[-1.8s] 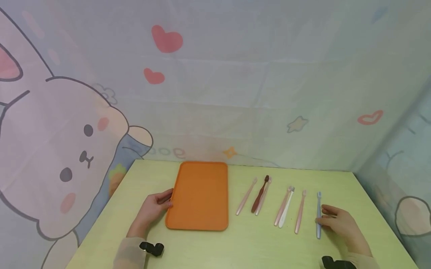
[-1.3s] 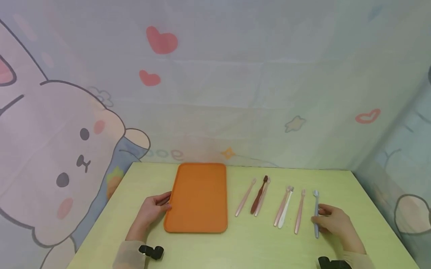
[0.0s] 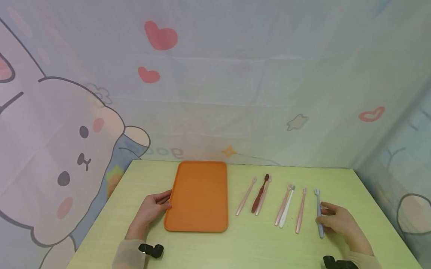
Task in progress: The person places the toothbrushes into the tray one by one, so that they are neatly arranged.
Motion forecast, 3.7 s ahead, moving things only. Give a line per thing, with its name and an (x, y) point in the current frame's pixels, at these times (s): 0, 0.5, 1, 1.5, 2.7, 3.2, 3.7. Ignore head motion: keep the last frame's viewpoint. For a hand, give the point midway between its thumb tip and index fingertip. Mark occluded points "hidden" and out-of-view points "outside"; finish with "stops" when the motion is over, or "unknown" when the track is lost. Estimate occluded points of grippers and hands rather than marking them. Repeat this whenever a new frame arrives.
light blue toothbrush: (319, 214) (319, 213) (317, 210) (312, 205) (261, 195) (236, 194) (216, 197)
right hand: (311, 206) (310, 204) (309, 201) (304, 198) (257, 189) (233, 189) (214, 192)

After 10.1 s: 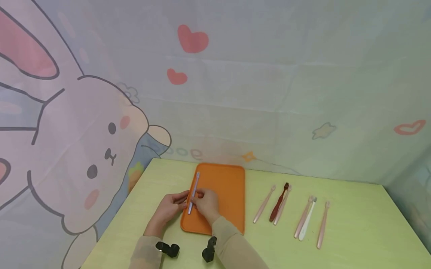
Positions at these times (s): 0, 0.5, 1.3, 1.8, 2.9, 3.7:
right hand: (194, 191) (194, 191) (195, 190) (196, 189) (222, 183) (250, 184)

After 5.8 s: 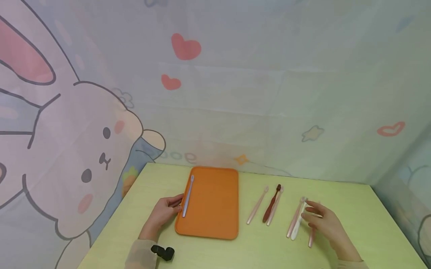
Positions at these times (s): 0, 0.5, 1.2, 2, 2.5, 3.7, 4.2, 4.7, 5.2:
pink toothbrush: (313, 231) (313, 231) (313, 231) (316, 226) (317, 226) (318, 227) (319, 225) (316, 222) (304, 214)
right hand: (298, 203) (304, 206) (307, 216) (308, 217) (308, 218) (309, 218) (310, 216) (308, 212) (296, 204)

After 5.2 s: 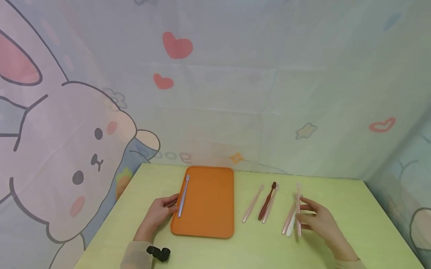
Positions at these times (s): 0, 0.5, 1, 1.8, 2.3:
pink toothbrush: (298, 211) (272, 208) (251, 205) (218, 205) (207, 205)
right hand: (291, 202) (266, 199) (247, 196) (216, 198) (206, 199)

